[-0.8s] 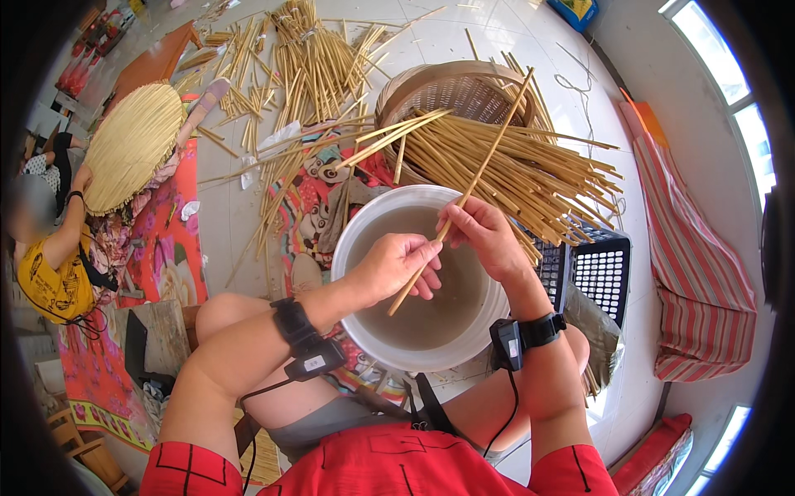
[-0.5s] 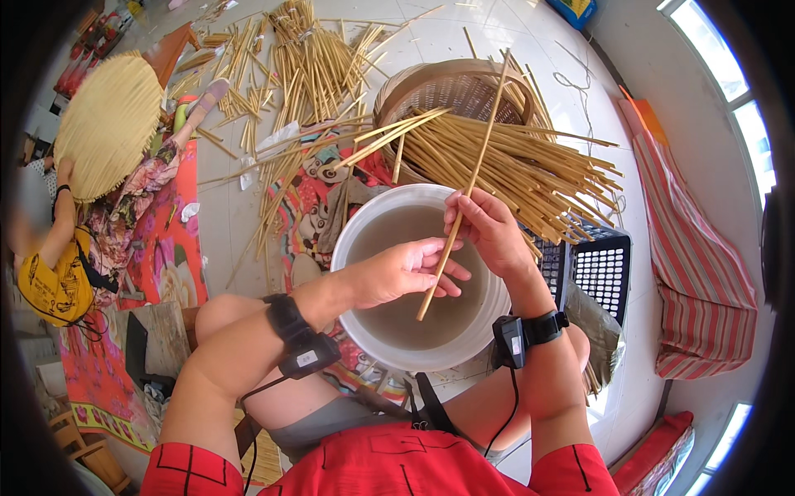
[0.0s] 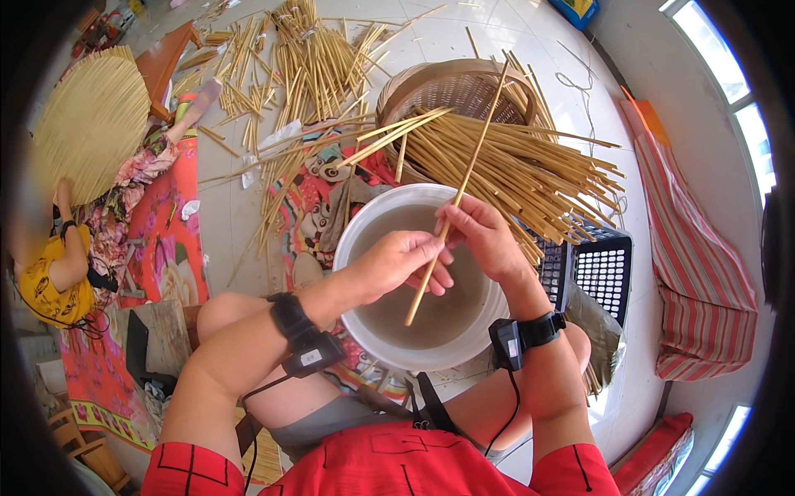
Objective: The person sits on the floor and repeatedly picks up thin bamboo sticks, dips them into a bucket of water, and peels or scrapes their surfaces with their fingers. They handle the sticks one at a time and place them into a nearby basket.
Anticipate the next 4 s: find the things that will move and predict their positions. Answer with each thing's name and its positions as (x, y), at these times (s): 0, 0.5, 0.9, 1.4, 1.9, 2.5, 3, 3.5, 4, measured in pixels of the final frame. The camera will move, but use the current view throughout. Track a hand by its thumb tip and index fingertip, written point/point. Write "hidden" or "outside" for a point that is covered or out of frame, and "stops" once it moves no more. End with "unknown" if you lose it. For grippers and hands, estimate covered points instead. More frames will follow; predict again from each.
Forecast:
thin bamboo stick: (462, 190) (474, 184) (473, 188) (485, 176) (492, 155) (485, 180) (484, 166) (484, 162) (514, 215)
left hand: (440, 246)/(448, 255) (449, 287)/(461, 229) (442, 256)/(454, 252) (431, 255)/(435, 246) (395, 289)/(404, 274) (446, 275)/(461, 244) (435, 295)/(440, 286) (433, 274)/(415, 287) (387, 274)/(377, 262)
right hand: (452, 208)/(439, 217) (470, 195)/(452, 198) (466, 197)/(450, 200) (463, 201)/(456, 205) (456, 223)/(452, 223) (475, 195)/(458, 202) (476, 191)/(455, 193) (467, 196)/(449, 196) (598, 175)/(584, 176)

